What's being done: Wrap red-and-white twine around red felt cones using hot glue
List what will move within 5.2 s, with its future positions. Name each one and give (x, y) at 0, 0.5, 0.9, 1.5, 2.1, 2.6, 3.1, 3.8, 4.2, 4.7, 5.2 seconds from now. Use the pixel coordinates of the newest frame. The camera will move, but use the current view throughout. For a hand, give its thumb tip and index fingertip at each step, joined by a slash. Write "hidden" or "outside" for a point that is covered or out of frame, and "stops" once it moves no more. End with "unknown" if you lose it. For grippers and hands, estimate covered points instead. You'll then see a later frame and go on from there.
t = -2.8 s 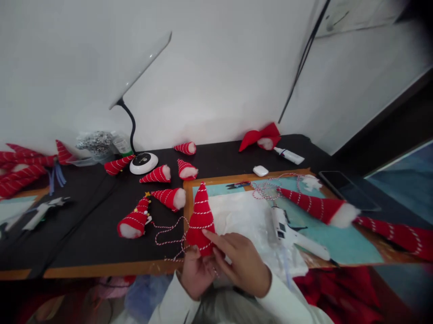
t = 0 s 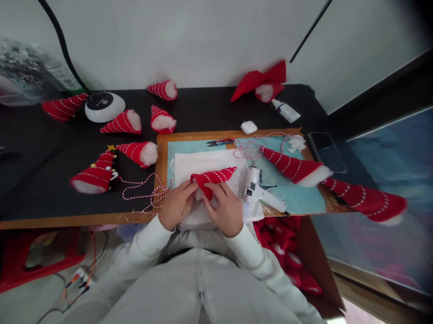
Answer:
white hot glue gun: (258, 192) (258, 192) (258, 192) (258, 192) (258, 192) (254, 187) (259, 209) (261, 183) stops
red-and-white twine: (146, 193) (143, 193) (142, 193) (144, 193) (144, 192) (145, 194) (144, 190) (143, 183) stops
left hand: (191, 197)/(203, 186) (190, 191)/(189, 177) (193, 196)/(193, 192) (190, 199)/(191, 199) (194, 193)/(194, 192) (202, 200)/(203, 198) unknown
right hand: (207, 195)/(205, 185) (206, 202)/(205, 188) (202, 192)/(201, 189) (203, 188)/(203, 186) (203, 192)/(201, 186) (263, 201)/(258, 183) (251, 211)/(251, 207) (265, 193)/(266, 181) (232, 196)/(226, 186) (225, 190)/(222, 191) (225, 195)/(225, 189)

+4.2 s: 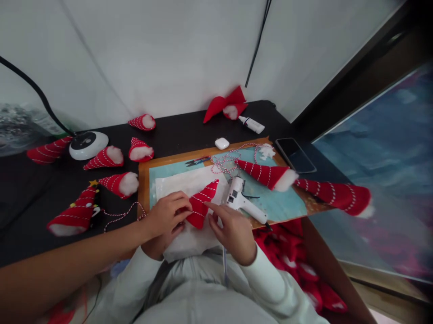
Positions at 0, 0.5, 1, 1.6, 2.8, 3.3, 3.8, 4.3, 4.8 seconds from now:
red felt cone wrapped in twine: (200, 204) (200, 204) (200, 204) (200, 204) outside hidden hidden hidden hidden
red-and-white twine: (124, 216) (124, 215) (125, 215) (123, 215) (124, 225) (132, 225) (137, 224) (121, 226) (119, 222)
left hand: (189, 214)/(191, 215) (190, 216)/(200, 210) (194, 215)/(199, 215) (192, 215)/(199, 213) outside/(4, 222) unknown
right hand: (210, 214)/(203, 205) (203, 209)/(201, 211) (203, 215)/(203, 208) (206, 212)/(205, 203) (244, 212)/(240, 207) (236, 213)/(233, 207) (229, 217)/(228, 209) (228, 217)/(226, 213) (240, 205)/(237, 203)

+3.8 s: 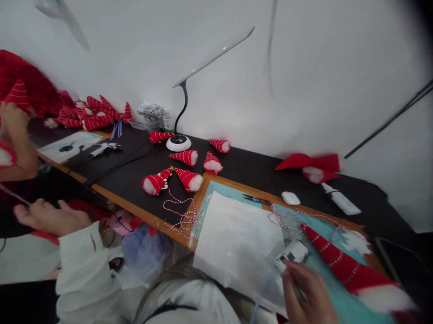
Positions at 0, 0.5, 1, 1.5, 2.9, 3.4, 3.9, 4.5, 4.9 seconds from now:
plain red felt cone: (294, 162) (294, 162) (294, 162) (294, 162) (294, 162) (297, 160) (265, 177) (241, 257) (225, 257)
red-and-white twine: (180, 214) (180, 207) (180, 203) (180, 203) hidden hidden hidden (183, 201) (183, 201)
left hand: (47, 194)/(42, 177) (204, 210)/(204, 212) (223, 234)/(226, 215) (215, 218)/(217, 207) unknown
right hand: (284, 272)/(283, 263) (281, 272)/(279, 265) (297, 273)/(293, 266) (299, 274)/(297, 268) (333, 197)/(339, 194) (272, 164)/(274, 158) (283, 159)/(283, 152) (264, 220)/(260, 223) (291, 243)/(293, 224)

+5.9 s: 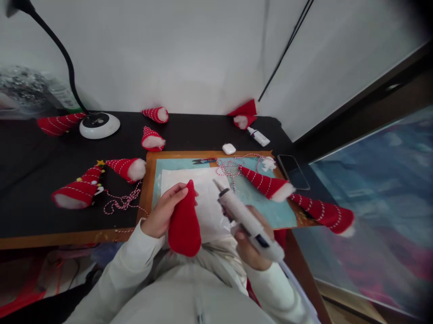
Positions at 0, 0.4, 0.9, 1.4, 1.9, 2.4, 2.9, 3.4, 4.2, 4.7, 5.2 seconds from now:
white hot glue gun: (248, 221) (225, 222) (225, 222) (228, 221) (227, 221) (240, 229) (223, 229) (227, 228) (239, 213) (212, 197) (214, 200)
plain red felt cone: (185, 223) (184, 223) (184, 224) (186, 226) (186, 229) (157, 191) (158, 194) (160, 194) (162, 196) (173, 213) (184, 221)
left hand: (189, 188)/(188, 192) (189, 192)/(188, 195) (190, 193)/(189, 195) (192, 194)/(190, 198) (191, 194)/(189, 197) (178, 193)/(178, 187) (181, 198)/(184, 193) (182, 196)/(186, 193) (180, 195)/(182, 193) (175, 194)/(171, 189) (182, 187)/(180, 187)
right hand: (230, 231)/(224, 219) (216, 227)/(212, 225) (215, 227)/(215, 228) (218, 227)/(217, 229) (219, 227)/(219, 230) (226, 235)/(224, 234) (215, 233)/(215, 235) (218, 232)/(217, 235) (230, 215)/(229, 215) (221, 204)/(216, 198) (237, 192)/(231, 189)

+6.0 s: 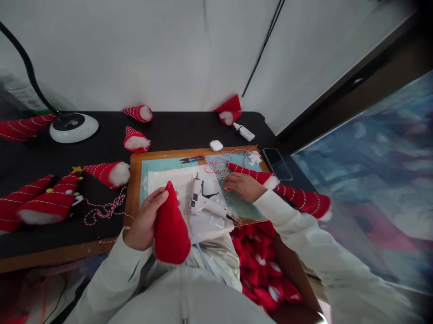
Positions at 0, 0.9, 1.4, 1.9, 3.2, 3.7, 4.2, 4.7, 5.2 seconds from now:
plain red felt cone: (171, 229) (191, 218) (200, 211) (200, 219) (185, 235) (187, 228) (188, 231) (196, 252) (193, 234)
red-and-white twine: (218, 167) (195, 179) (184, 173) (169, 222) (192, 205) (190, 205) (186, 206) (178, 219) (180, 208)
left hand: (169, 190)/(168, 191) (183, 187)/(186, 183) (128, 160)/(129, 172) (153, 208)/(148, 206) (189, 204)/(184, 204) (189, 205)/(184, 206) (187, 203)/(178, 198) (192, 237)/(186, 221) (190, 221)/(180, 203)
right hand: (227, 187)/(226, 192) (195, 190)/(190, 185) (203, 196)/(204, 189) (193, 205)/(195, 195) (191, 215)/(186, 208) (191, 212)/(187, 204) (189, 214)/(184, 209) (189, 226)/(183, 209) (188, 229)/(192, 219)

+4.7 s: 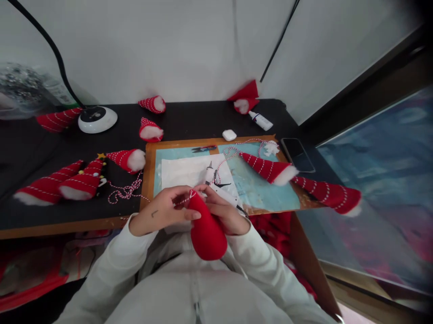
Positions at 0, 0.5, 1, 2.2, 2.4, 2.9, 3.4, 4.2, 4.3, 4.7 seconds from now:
plain red felt cone: (206, 229) (204, 214) (209, 218) (204, 219) (201, 211) (208, 215) (210, 227) (216, 229) (216, 229) (209, 221)
red-and-white twine: (189, 195) (192, 186) (188, 194) (197, 187) (191, 183) stops
left hand: (202, 214)/(197, 202) (201, 201)/(191, 186) (193, 186)/(189, 187) (203, 194)/(198, 193) (202, 190)/(192, 190) (198, 198)/(198, 183) (204, 202)/(202, 198) (199, 199)/(206, 194) stops
right hand: (199, 205)/(195, 192) (199, 210)/(203, 202) (210, 201)/(209, 194) (218, 206)/(206, 201) (193, 221)/(202, 197) (205, 213)/(206, 190) (216, 207)/(202, 193) (216, 210)/(201, 206) (216, 210)/(201, 204) (212, 201)/(201, 200)

